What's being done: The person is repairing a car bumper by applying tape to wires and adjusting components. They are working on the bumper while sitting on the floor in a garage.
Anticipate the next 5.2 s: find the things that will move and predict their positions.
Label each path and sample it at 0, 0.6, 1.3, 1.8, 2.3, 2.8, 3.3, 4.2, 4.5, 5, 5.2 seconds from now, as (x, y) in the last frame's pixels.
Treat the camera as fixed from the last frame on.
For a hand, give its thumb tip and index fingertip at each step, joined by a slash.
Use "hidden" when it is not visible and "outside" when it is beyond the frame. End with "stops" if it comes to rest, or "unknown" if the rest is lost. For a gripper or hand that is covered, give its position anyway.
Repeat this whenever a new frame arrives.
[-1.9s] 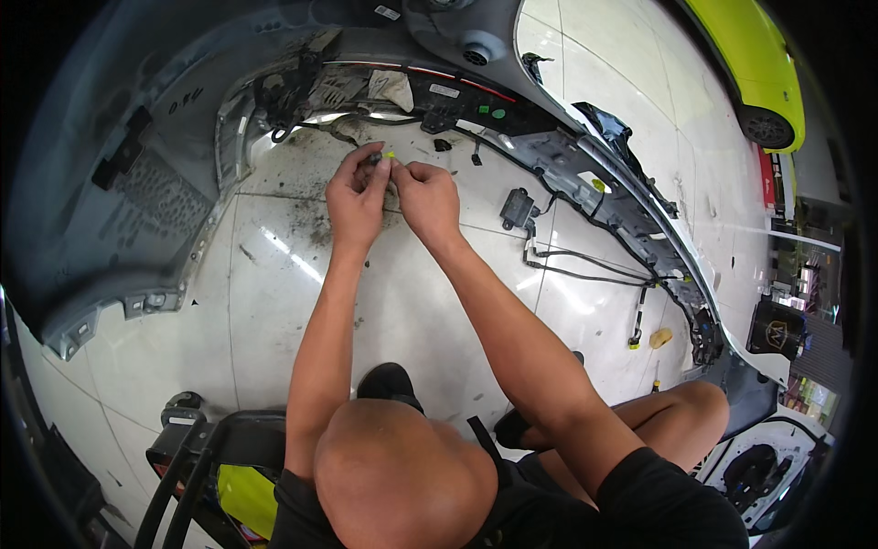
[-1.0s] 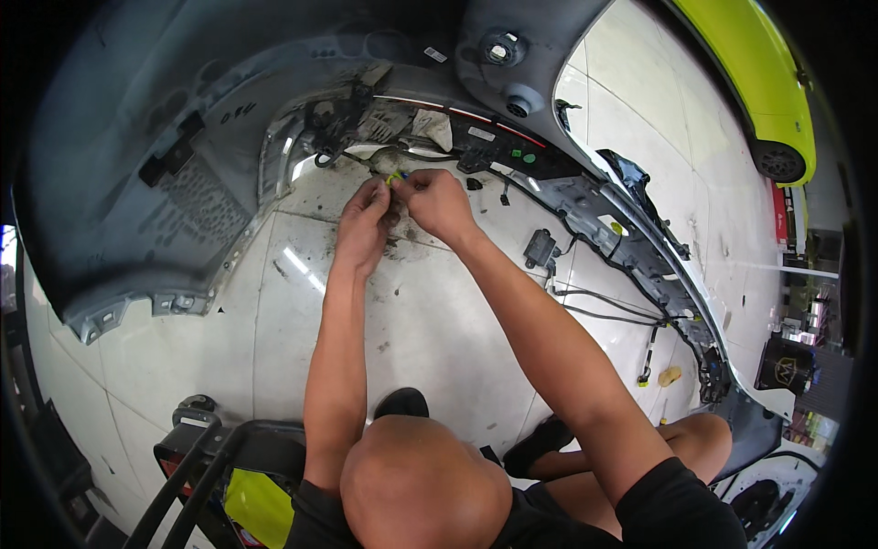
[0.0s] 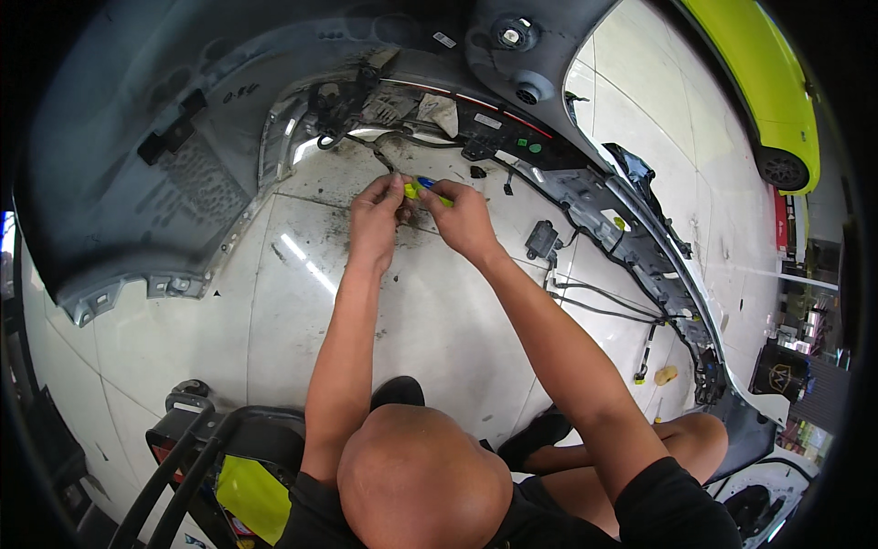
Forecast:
roll of neon yellow-green tape: (428, 191) (408, 164) (427, 145) (457, 138) (452, 155) (425, 195) (402, 192) (422, 153) (422, 153) (412, 152) (418, 154)
thin black wire with small connector: (403, 184) (385, 202) (410, 180) (422, 161) (418, 169) (413, 156) (405, 185) (410, 194) (411, 190) (403, 193) (404, 194)
left hand: (401, 178)/(410, 178) (385, 194)/(386, 193) (417, 181)/(419, 170) (414, 166)/(415, 153) (412, 175)/(409, 164) (406, 164)/(410, 155) (382, 190)/(398, 174) (402, 186)/(404, 182) (402, 185)/(402, 181) (389, 182)/(388, 175) (396, 185)/(397, 179)
right hand: (423, 192)/(428, 193) (397, 192)/(400, 180) (414, 186)/(423, 171) (431, 169)/(435, 163) (425, 184)/(428, 176) (430, 237)/(433, 215) (417, 160)/(401, 176) (407, 154)/(428, 148) (408, 159)/(429, 152) (397, 158)/(417, 149) (403, 176)/(416, 170)

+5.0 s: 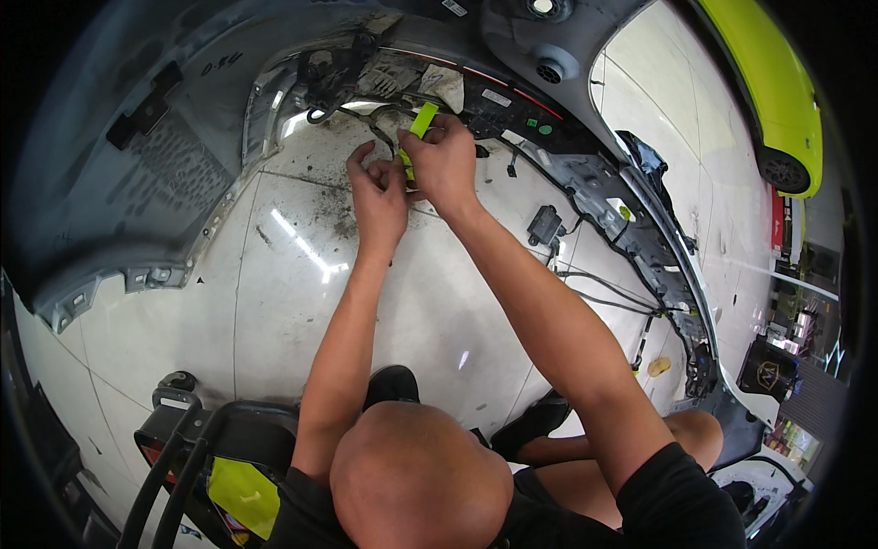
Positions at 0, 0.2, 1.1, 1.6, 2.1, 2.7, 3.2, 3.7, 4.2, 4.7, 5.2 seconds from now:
roll of neon yellow-green tape: (420, 126) (428, 129) (429, 152) (429, 132) (422, 129) (425, 117) (404, 144) (414, 195) (432, 206) (450, 218) (464, 268)
thin black wire with small connector: (407, 172) (409, 172) (418, 173) (414, 158) (404, 165) (412, 162) (410, 165) (407, 168) (423, 154) (426, 139) (433, 164)
left hand: (393, 159)/(392, 150) (400, 162)/(402, 155) (412, 158)/(412, 152) (402, 153)/(405, 145) (403, 157)/(404, 150) (400, 161)/(412, 156) (400, 165)/(407, 156) (397, 162)/(412, 155) (428, 150)/(431, 151) (403, 140)/(411, 138) (442, 170)/(441, 156)
right hand: (404, 132)/(426, 123) (410, 153)/(424, 147) (444, 137)/(421, 148) (433, 133)/(428, 129) (415, 155)/(416, 147) (414, 128)/(412, 123) (413, 186)/(401, 164) (425, 177)/(410, 186) (433, 172)/(434, 178) (454, 198)/(445, 213) (472, 253)/(461, 263)

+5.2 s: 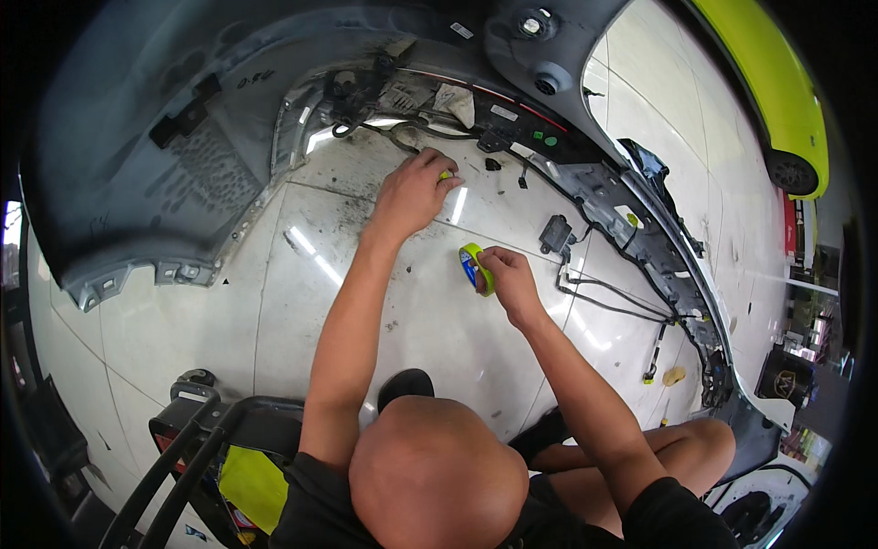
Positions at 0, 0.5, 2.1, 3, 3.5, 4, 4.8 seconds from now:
roll of neon yellow-green tape: (476, 269) (482, 289) (491, 244) hidden hidden hidden hidden
thin black wire with small connector: (446, 176) hidden (471, 156) stops
left hand: (453, 179)/(453, 168) (457, 169)/(462, 155) (524, 224)/(514, 221) unknown
right hand: (483, 255)/(473, 266) (498, 272)/(483, 281) (533, 236)/(520, 245) (742, 314)/(733, 313) (658, 344)/(650, 337) (691, 343)/(686, 338) unknown

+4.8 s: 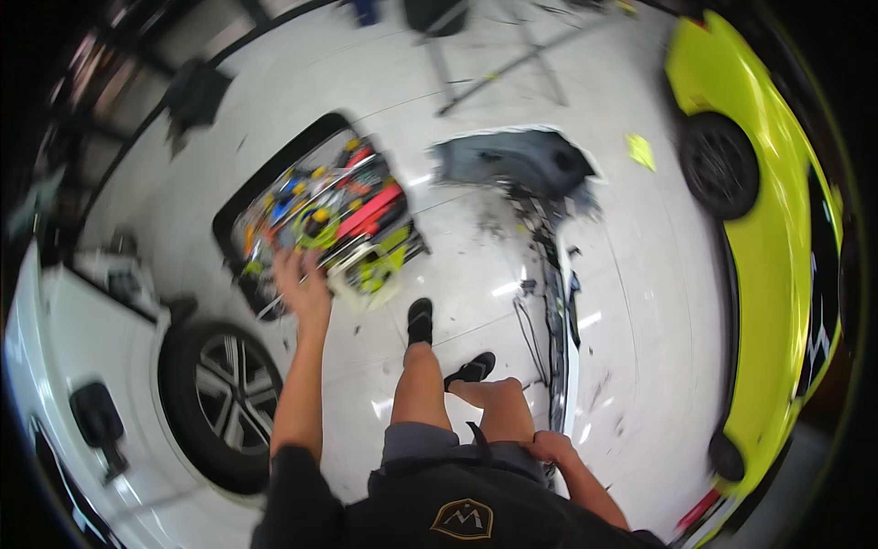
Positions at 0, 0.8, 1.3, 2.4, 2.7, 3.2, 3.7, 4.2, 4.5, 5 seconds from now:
thick black harness branch with large taped plug: (512, 398) (512, 398) (512, 398) (512, 398) (512, 398) (512, 398) (512, 398) (512, 384) (520, 362) (524, 362)
left hand: (320, 256)/(325, 258) (487, 316)/(472, 320) (561, 231)/(545, 240) (692, 318)/(687, 317) (680, 330)/(676, 327) (655, 321)/(652, 316) (587, 392)/(584, 391) (547, 372)/(538, 380) (543, 374)/(537, 374) (545, 368)/(542, 370)
right hand: (525, 438)/(536, 442) (611, 427)/(603, 431) (644, 441)/(638, 448) (715, 242)/(712, 239) (639, 327)/(632, 323) (573, 369)/(565, 370) (566, 357)/(558, 355) (530, 304)/(517, 300) (526, 305)/(518, 300) (532, 291)/(528, 290)

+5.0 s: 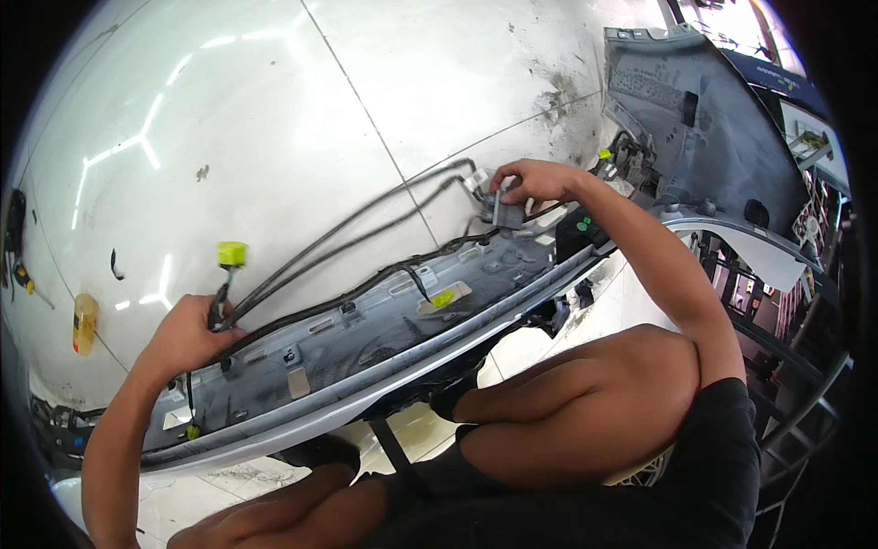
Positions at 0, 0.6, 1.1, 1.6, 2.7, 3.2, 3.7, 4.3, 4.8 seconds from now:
black control module box: (508, 210) (492, 203) (491, 194) (490, 197) (499, 197) (497, 205) (499, 224) (503, 269) (465, 249)
pair of long black sensor cables: (354, 229) (335, 229) (344, 231) (343, 232) (340, 236) (345, 258) (353, 262) (372, 279) (387, 265)
thick black harness branch with large taped plug: (232, 254) (191, 221) (222, 228) (227, 225) (224, 224) (212, 237) (211, 240) (222, 238) (279, 293)
left hand: (236, 339)/(222, 329) (231, 311)/(214, 297) (244, 315)/(234, 308) (249, 308)/(240, 304) (246, 309)/(237, 307) (241, 308)/(230, 304) (240, 309)/(229, 303) (248, 319)/(232, 314) (263, 333)/(260, 307)
right hand: (500, 203)/(490, 194) (501, 187)/(490, 183) (491, 178)/(485, 175) (495, 143)/(493, 143) (500, 187)/(491, 183) (497, 195)/(482, 192) (502, 217)/(505, 222) (514, 252)/(525, 260) (468, 286)/(502, 287)

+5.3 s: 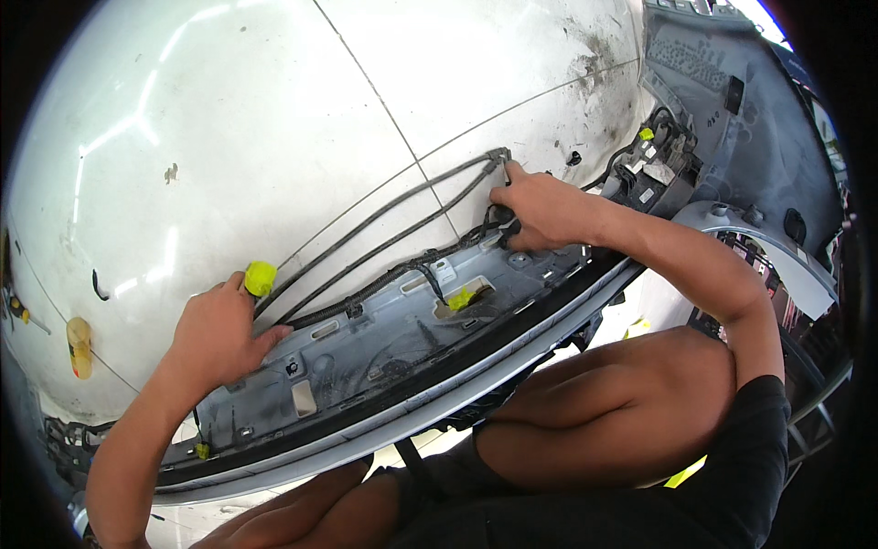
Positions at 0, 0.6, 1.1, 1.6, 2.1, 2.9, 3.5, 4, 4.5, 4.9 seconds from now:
black control module box: (505, 224) (522, 291) (534, 271) (533, 216) (540, 216) (549, 247) (526, 252) (556, 222) stops
pair of long black sensor cables: (381, 229) (385, 263) (413, 238) (441, 249) (367, 209) (329, 318) (363, 282) (433, 226) (600, 256) (600, 256)
thick black harness branch with large taped plug: (261, 279) (311, 323) (212, 284) (118, 237) (118, 237) (118, 237) (118, 237) (118, 237) (118, 237) hidden
left hand: (271, 329)/(245, 302) (276, 369)/(268, 326) (362, 319)/(345, 249) (405, 290)/(400, 258) (340, 249)/(318, 244) (268, 379)/(256, 355) (319, 336)/(303, 315) (395, 260)/(358, 252) unknown
right hand: (520, 245)/(511, 199) (513, 277)/(524, 258) (513, 276)/(527, 248) (549, 240)/(532, 193) (542, 235)/(510, 152) (549, 286)/(510, 206) (521, 282)/(504, 199) (544, 195)/(545, 136) (786, 419)/(772, 390) (729, 463)/(717, 451)

